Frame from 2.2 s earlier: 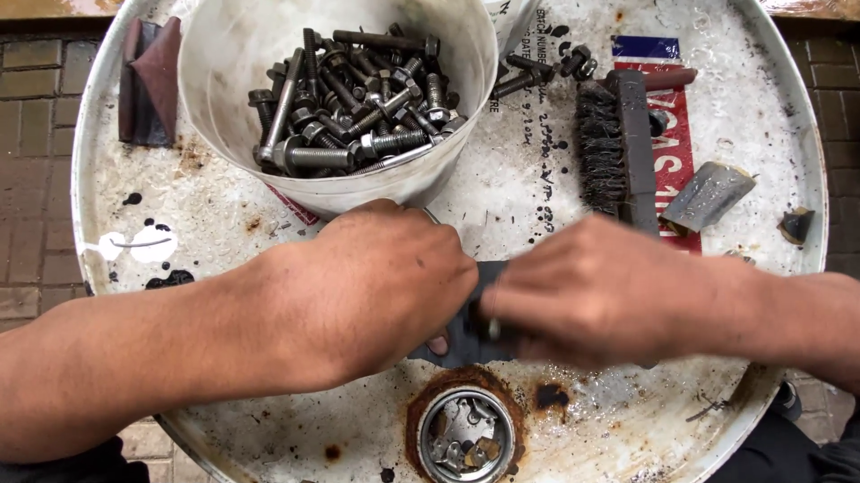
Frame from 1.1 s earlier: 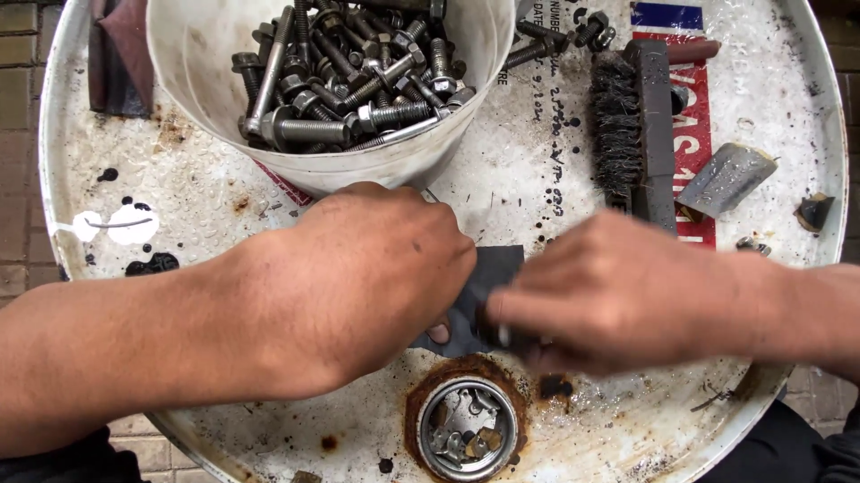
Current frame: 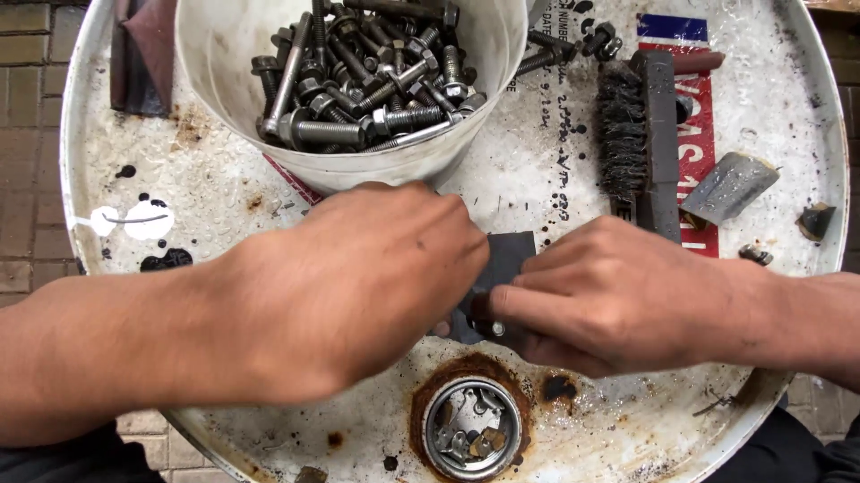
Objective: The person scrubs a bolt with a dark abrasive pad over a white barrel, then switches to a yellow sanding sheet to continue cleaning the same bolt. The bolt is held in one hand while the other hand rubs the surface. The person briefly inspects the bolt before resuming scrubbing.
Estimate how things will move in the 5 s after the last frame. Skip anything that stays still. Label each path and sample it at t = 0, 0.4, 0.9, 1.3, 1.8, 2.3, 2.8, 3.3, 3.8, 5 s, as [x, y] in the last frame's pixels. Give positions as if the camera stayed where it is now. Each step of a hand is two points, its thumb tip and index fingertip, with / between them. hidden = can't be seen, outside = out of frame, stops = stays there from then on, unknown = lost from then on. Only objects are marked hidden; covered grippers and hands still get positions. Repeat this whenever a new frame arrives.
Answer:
small dark metal part with a bolt: [492, 322] [500, 274] [485, 307] [486, 292] [500, 274] [493, 288] [500, 285] [472, 336] [471, 328] [508, 269]
dark grey sandpaper sheet: [489, 284] [477, 303] [468, 319] [477, 318] [473, 329] [486, 326] [489, 325] [464, 321] [461, 323] [506, 315]
left hand: [423, 285]/[443, 286] [412, 264]/[408, 295] [418, 285]/[389, 287] [427, 256]/[427, 268] [423, 267]/[434, 272] [437, 276]/[423, 271] [434, 266]/[418, 287] [428, 258]/[424, 284] [428, 261]/[415, 285] [436, 273]/[437, 268]
right hand: [515, 318]/[512, 323] [502, 270]/[506, 264] [475, 305]/[487, 309] [473, 278]/[480, 274] [465, 315]/[479, 305] [475, 283]/[481, 263] [481, 284]/[476, 262] [473, 343]/[483, 330] [469, 340]/[481, 324] [499, 281]/[505, 256]

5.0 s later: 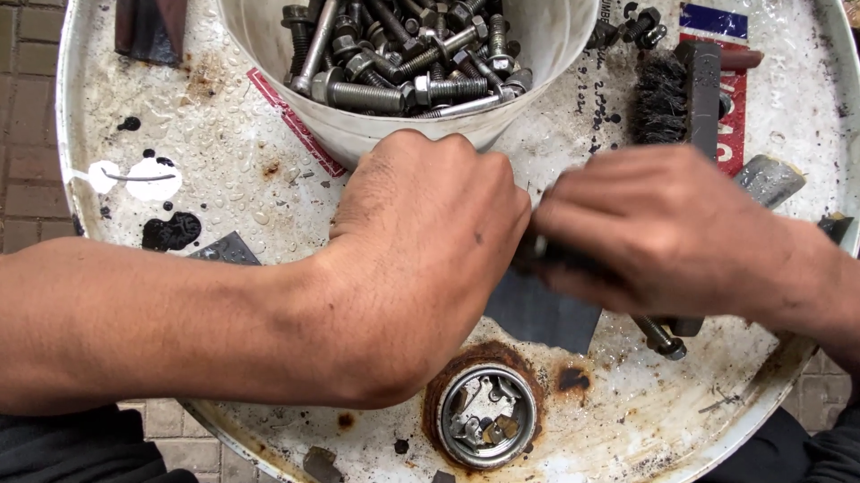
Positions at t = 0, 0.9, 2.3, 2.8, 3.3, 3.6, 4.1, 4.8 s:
small dark metal part with a bolt: [544, 251] [521, 281] [535, 327] [540, 310] [539, 301] [536, 311] [537, 304] [537, 257]
dark grey sandpaper sheet: [540, 298] [536, 313] [517, 275] [517, 282] [521, 288] [516, 285] [516, 294] [552, 298]
left hand: [469, 250]/[468, 244] [465, 245]/[479, 248] [461, 217]/[465, 241] [456, 232]/[447, 250] [453, 217]/[455, 253] [461, 217]/[464, 245] [454, 217]/[448, 250] [463, 217]/[460, 246]
right hand: [534, 262]/[541, 236] [526, 289]/[534, 269] [536, 325]/[540, 320] [533, 308]/[541, 302] [535, 307]/[542, 300] [543, 322]/[534, 303] [536, 299]/[540, 305] [550, 256]/[551, 253]

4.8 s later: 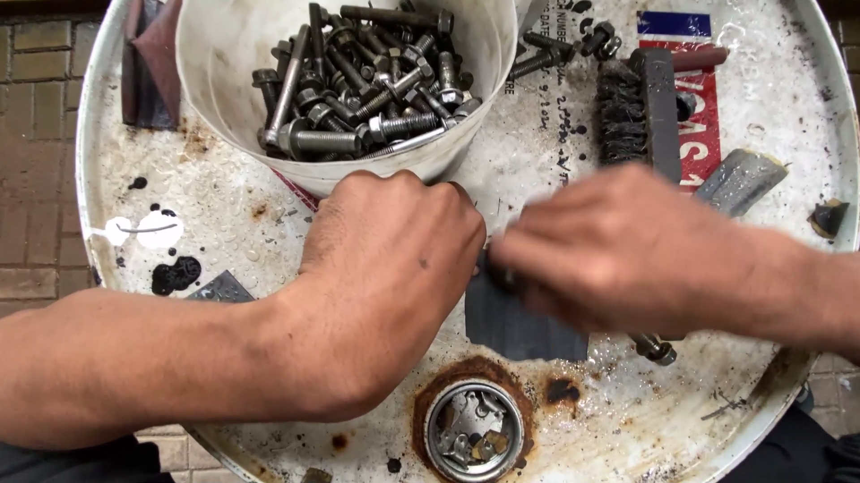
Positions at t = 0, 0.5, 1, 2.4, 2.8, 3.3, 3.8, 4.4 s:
small dark metal part with a bolt: [507, 272] [503, 268] [511, 273] [536, 279] [545, 287] [540, 339] [534, 302] [521, 356]
dark grey sandpaper sheet: [521, 311] [522, 313] [523, 312] [521, 328] [523, 335] [512, 329] [514, 332] [510, 320]
left hand: [431, 240]/[430, 267] [425, 244]/[419, 271] [430, 240]/[424, 273] [411, 255]/[402, 281] [456, 283]/[436, 290] [465, 281]/[446, 297] [443, 293]/[434, 299] [444, 283]/[443, 300]
right hand: [520, 271]/[519, 268] [514, 284]/[514, 259] [527, 280]/[521, 267] [542, 289]/[532, 267] [523, 295]/[542, 282] [542, 346]/[529, 328] [543, 298]/[522, 297] [529, 359]/[520, 333]

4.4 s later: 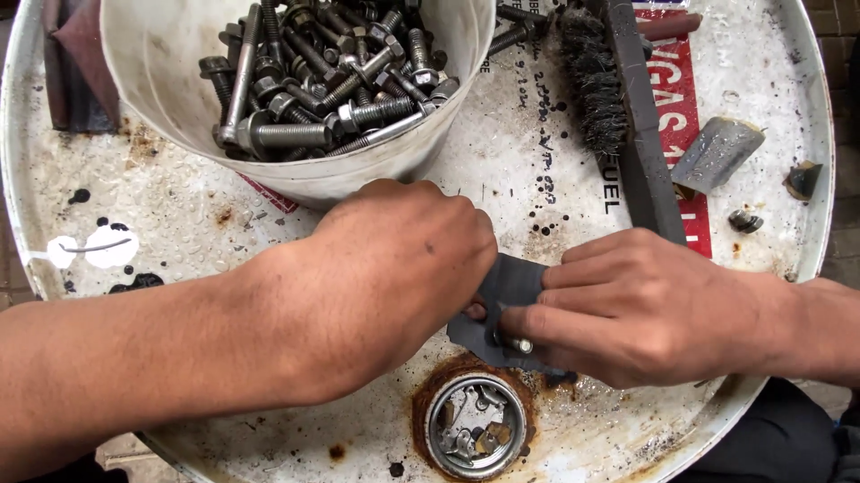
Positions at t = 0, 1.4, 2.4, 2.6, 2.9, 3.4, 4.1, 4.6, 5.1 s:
small dark metal part with a bolt: [519, 342] [526, 306] [515, 275] [506, 272] [506, 284] [510, 289] [498, 281] stops
dark grey sandpaper sheet: [505, 306] [521, 289] [526, 321] [515, 319] [508, 318] [512, 321] stops
wire brush: [623, 107] [623, 81] stops
left hand: [433, 273]/[433, 291] [491, 303]/[472, 251] [488, 348]/[458, 272] [497, 345]/[454, 272] [492, 346]/[454, 278] [488, 348]/[460, 283] [466, 254]/[445, 275] [466, 276]/[445, 276] [463, 268]/[445, 273]
right hand: [528, 344]/[516, 317] [546, 295]/[540, 309] [541, 302]/[548, 282] [523, 309]/[548, 283] [522, 316]/[556, 294] [520, 327]/[550, 294] [519, 286]/[561, 268] [517, 278]/[558, 263] [517, 285]/[558, 266]

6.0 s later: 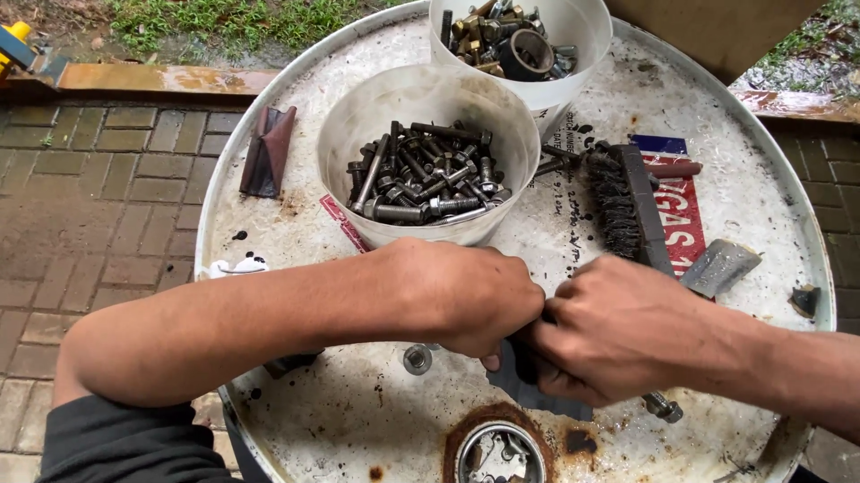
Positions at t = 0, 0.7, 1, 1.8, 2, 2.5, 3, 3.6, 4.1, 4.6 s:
dark grey sandpaper sheet: [532, 385] [535, 381] [533, 382] [534, 382] [535, 379] [531, 383] [513, 375] [522, 381] [509, 379] [517, 381]
left hand: [498, 371]/[489, 335] [495, 372]/[492, 328] [497, 372]/[492, 330] [496, 370]/[492, 331] [496, 375]/[487, 329] [500, 340]/[487, 339] [495, 374]/[489, 330] [503, 361]/[488, 337] [503, 363]/[488, 334] [506, 347]/[488, 340]
right hand: [541, 360]/[577, 350] [539, 355]/[582, 349] [541, 358]/[582, 347] [546, 354]/[585, 351] [541, 346]/[586, 344] [542, 361]/[574, 352] [533, 377]/[562, 369] [541, 362]/[572, 367] [536, 376]/[563, 378] [541, 362]/[569, 364]

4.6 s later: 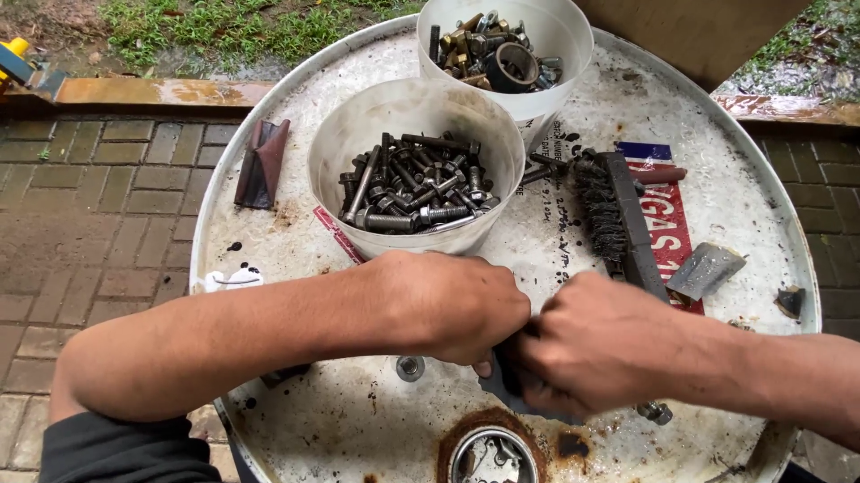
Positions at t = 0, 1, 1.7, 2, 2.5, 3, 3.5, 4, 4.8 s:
dark grey sandpaper sheet: [508, 385] [528, 387] [520, 390] [523, 390] [524, 390] [513, 388] [501, 382] stops
left hand: [497, 351]/[479, 345] [491, 366]/[483, 337] [496, 347]/[483, 344] [490, 357]/[484, 339] [485, 371]/[488, 339] [494, 364]/[495, 336] [495, 361]/[501, 329] [493, 369]/[499, 332] [492, 334]/[489, 336]
right hand: [532, 366]/[559, 367] [519, 356]/[568, 353] [534, 367]/[570, 373] [519, 363]/[571, 362] [532, 359]/[568, 363] [534, 369]/[564, 368] [531, 382]/[557, 372] [529, 383]/[551, 375] [524, 393]/[548, 378]

